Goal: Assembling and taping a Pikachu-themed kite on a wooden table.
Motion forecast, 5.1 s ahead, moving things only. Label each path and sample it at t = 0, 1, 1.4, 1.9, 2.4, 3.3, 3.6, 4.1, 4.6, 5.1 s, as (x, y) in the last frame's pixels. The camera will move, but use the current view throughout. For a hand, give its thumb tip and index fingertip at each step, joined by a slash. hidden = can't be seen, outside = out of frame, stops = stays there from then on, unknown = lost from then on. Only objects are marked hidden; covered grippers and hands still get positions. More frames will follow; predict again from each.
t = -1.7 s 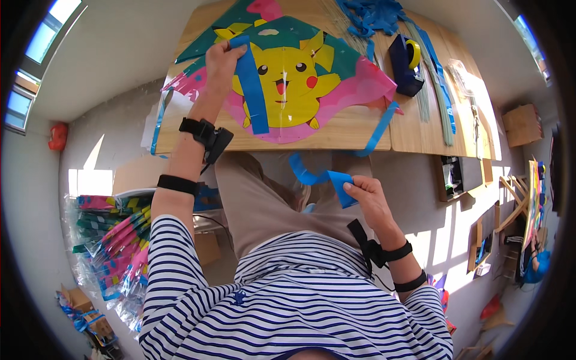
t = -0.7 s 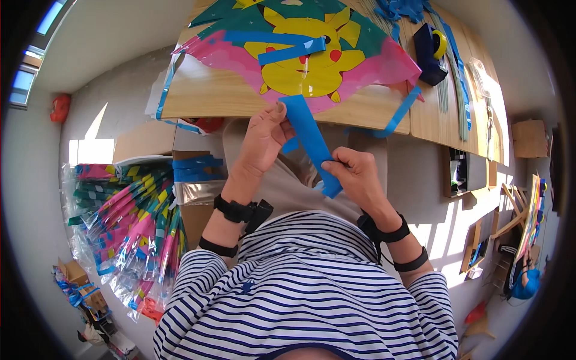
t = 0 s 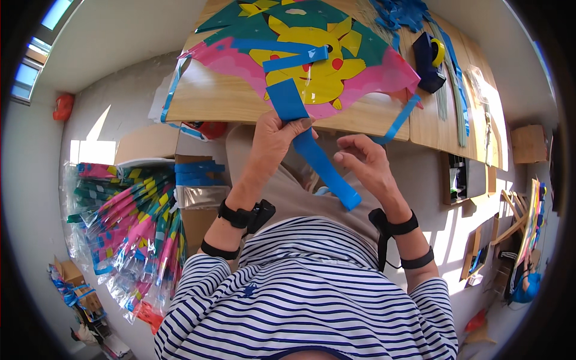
blue plastic ribbon: (309, 148) (325, 139) (322, 170) (322, 127) (289, 130) (294, 146) (295, 147) (296, 148) (299, 138) (296, 137)
left hand: (310, 121)/(312, 118) (324, 154)/(311, 149) (270, 123)/(264, 121) (307, 142)/(305, 129) (288, 139)/(287, 134) (291, 143)/(295, 123) (292, 142)/(295, 124) (292, 143)/(295, 125) (288, 146)/(293, 124) (283, 147)/(290, 126)
right hand: (337, 158)/(341, 146) (341, 118)/(338, 117) (358, 122)/(355, 114) (328, 124)/(325, 117) (285, 155)/(285, 156) (288, 164)/(286, 164) (288, 164)/(287, 164) (295, 165)/(298, 165) (421, 87)/(427, 88) (437, 69)/(438, 74)

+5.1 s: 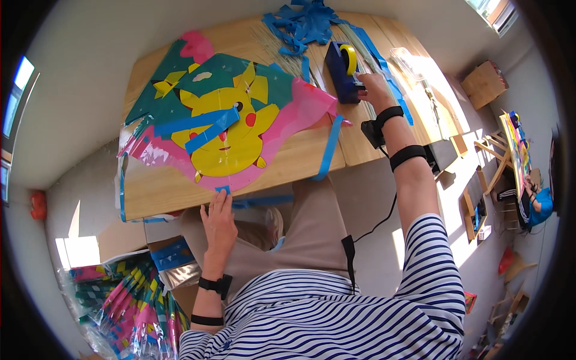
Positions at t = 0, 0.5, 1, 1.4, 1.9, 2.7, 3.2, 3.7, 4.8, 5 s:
blue plastic ribbon: (239, 203) (238, 203) (238, 204) (237, 204) (240, 202) (228, 191) stops
left hand: (230, 216)/(229, 196) (231, 217)/(229, 196) (231, 217)/(229, 196) (232, 218)/(228, 196) (234, 216)/(231, 195) (239, 213)/(233, 194) stops
right hand: (356, 74)/(359, 78) (360, 80)/(359, 82) (373, 96)/(364, 99) (365, 92)/(361, 98) (360, 92)/(361, 93) (224, 173)/(225, 169) stops

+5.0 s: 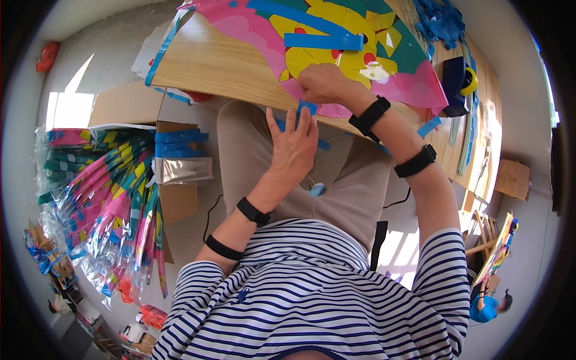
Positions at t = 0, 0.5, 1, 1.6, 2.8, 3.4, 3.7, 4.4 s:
blue plastic ribbon: (306, 109) (307, 109) (305, 108) (307, 128) stops
left hand: (307, 140)/(310, 118) (307, 141)/(311, 117) (306, 143)/(310, 117) (296, 145)/(303, 117) stops
right hand: (311, 92)/(312, 88) (313, 79)/(324, 71) (310, 84)/(320, 78) (467, 102)/(463, 106) (457, 108)/(456, 107) (456, 109)/(454, 108) (453, 110)/(452, 109) (455, 104)/(454, 104)

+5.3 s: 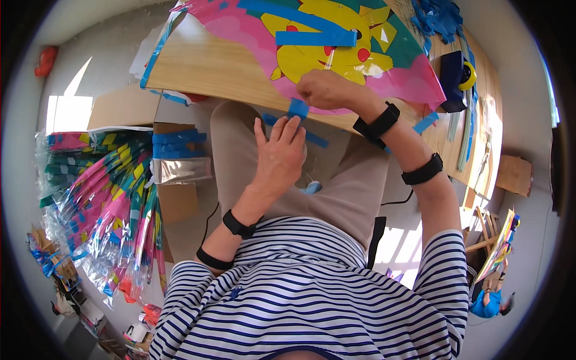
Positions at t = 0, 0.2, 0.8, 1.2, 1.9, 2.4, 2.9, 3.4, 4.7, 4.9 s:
left hand: (299, 153)/(301, 131) (302, 153)/(304, 131) (307, 148)/(308, 126) (306, 148)/(307, 128) (307, 149)/(306, 135) (306, 149)/(305, 135) (306, 154)/(306, 138) (293, 139)/(292, 123) (293, 139)/(291, 128) (292, 139)/(290, 128)
right hand: (310, 100)/(311, 97) (310, 99)/(311, 96) (309, 99)/(312, 96) (312, 96)/(313, 93) (306, 96)/(313, 88) (305, 93)/(313, 84) (300, 96)/(311, 91) (304, 99)/(316, 95) (337, 45)/(333, 36) (338, 50)/(335, 42)

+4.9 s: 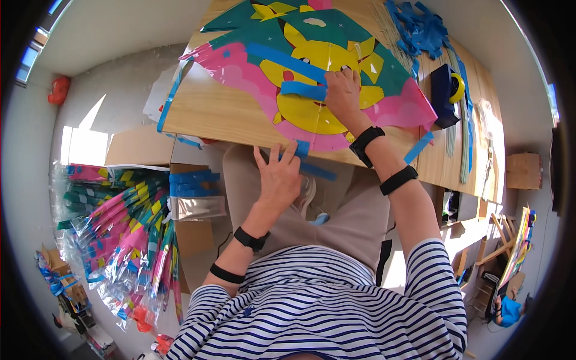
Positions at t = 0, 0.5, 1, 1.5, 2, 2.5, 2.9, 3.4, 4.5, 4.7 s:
Pikachu kite: (321, 79) (321, 79) (321, 79) (321, 79) (321, 79) (321, 79) (322, 78) (326, 65) stops
blue plastic ribbon: (316, 79) (326, 146) (333, 189) (337, 179) (321, 178) (333, 149) (320, 174) (282, 142) (315, 167) (314, 171)
left hand: (298, 176)/(294, 165) (327, 195)/(320, 174) (338, 181)/(333, 171) (304, 172)/(297, 165) (228, 150)/(220, 151) (248, 141)/(260, 126) (255, 118)/(274, 95) (272, 110)/(285, 93) (274, 169)/(280, 143) (289, 173)/(292, 151)
right hand: (332, 87)/(329, 81) (351, 145)/(348, 148) (346, 201)/(350, 206) (386, 191)/(379, 196) (406, 202)/(405, 207) (389, 177)/(395, 163) (356, 119)/(371, 99) (348, 107)/(355, 100) (352, 178)/(353, 178) (341, 189)/(352, 157)

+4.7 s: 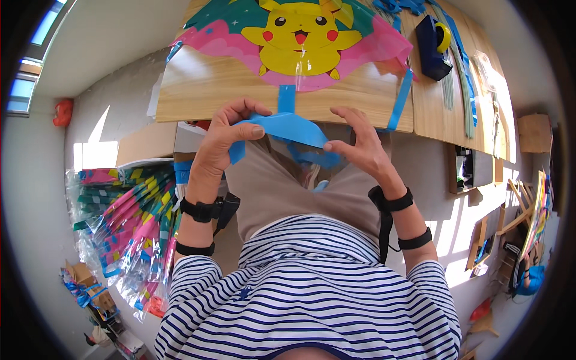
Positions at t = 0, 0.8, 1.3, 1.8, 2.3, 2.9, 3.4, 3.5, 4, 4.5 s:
blue plastic ribbon: (290, 129) (291, 128) (305, 116) (311, 122) (313, 122) (314, 123) (316, 129) (318, 138) (312, 103) (309, 111)
left hand: (261, 132)/(265, 112) (272, 126)/(282, 111) (301, 120)/(292, 97) (316, 124)/(310, 100) (317, 123)/(312, 100) (319, 121)/(315, 99) (319, 122)/(316, 100) (319, 122)/(317, 100) (316, 121)/(318, 98) (284, 96)/(277, 76)
right hand: (327, 147)/(335, 114) (308, 138)/(303, 135) (307, 134)/(301, 140) (310, 140)/(303, 141) (307, 140)/(300, 140) (306, 141)/(299, 141) (311, 151)/(305, 153) (320, 157)/(318, 159) (324, 100)/(317, 86) (324, 105)/(316, 87)

